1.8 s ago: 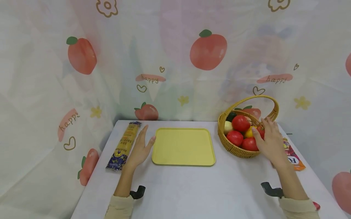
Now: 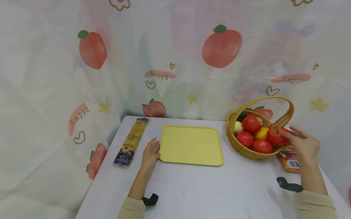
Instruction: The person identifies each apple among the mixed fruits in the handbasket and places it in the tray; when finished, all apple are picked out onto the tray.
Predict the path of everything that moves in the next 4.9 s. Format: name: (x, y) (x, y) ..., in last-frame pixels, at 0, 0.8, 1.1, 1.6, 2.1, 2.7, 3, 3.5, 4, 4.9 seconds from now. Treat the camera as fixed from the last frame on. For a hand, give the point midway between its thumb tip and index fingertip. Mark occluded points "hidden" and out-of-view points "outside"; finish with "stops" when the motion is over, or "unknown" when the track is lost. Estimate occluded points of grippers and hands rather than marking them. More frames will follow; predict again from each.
red apple: (278, 136) (278, 133) (275, 131) (272, 128) (268, 126) (254, 125) (247, 124) (235, 123) (223, 121) (204, 120)
right hand: (292, 127) (293, 126) (291, 123) (287, 121) (283, 119) (271, 118) (264, 117) (251, 116) (238, 115) (216, 113)

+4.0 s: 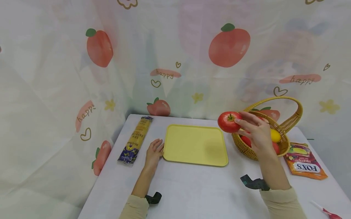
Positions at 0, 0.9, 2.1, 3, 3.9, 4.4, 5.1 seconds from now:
red apple: (230, 122) (209, 120) (185, 124) (178, 128) (175, 129) stops
right hand: (244, 115) (222, 113) (196, 117) (187, 121) (187, 122) (192, 121) (214, 116)

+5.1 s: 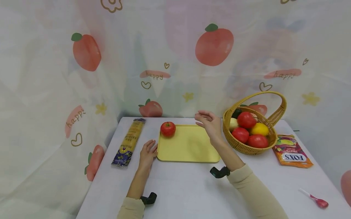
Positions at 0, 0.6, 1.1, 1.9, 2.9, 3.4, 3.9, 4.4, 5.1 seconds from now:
right hand: (204, 113) (225, 110) (247, 104) (264, 111) (259, 114) (263, 115) (261, 113) (264, 111) (263, 110)

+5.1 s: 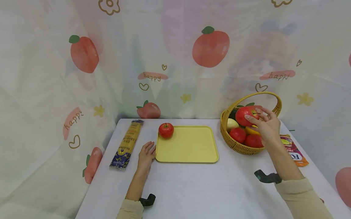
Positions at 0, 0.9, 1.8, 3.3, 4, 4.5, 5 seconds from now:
red apple: (246, 116) (234, 117) (217, 116) (195, 120) (191, 123) (189, 125) (188, 128)
right hand: (259, 110) (247, 111) (229, 111) (205, 114) (200, 117) (197, 120) (196, 122)

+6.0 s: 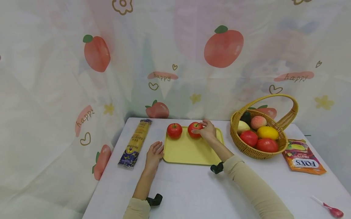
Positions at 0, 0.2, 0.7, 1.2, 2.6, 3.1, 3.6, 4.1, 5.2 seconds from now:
right hand: (204, 125) (205, 125) (210, 123) (215, 121) (257, 119) (270, 121) (272, 130) (273, 132) (271, 135)

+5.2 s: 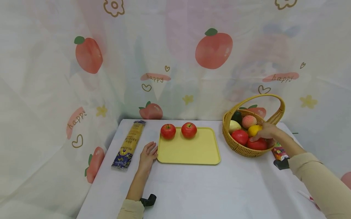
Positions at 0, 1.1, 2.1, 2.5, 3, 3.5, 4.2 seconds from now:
red apple: (257, 144) (261, 138) (258, 129) (250, 126) (241, 126) (228, 127) (213, 129)
right hand: (261, 134) (268, 126) (269, 117) (262, 116) (252, 118) (241, 121) (226, 122)

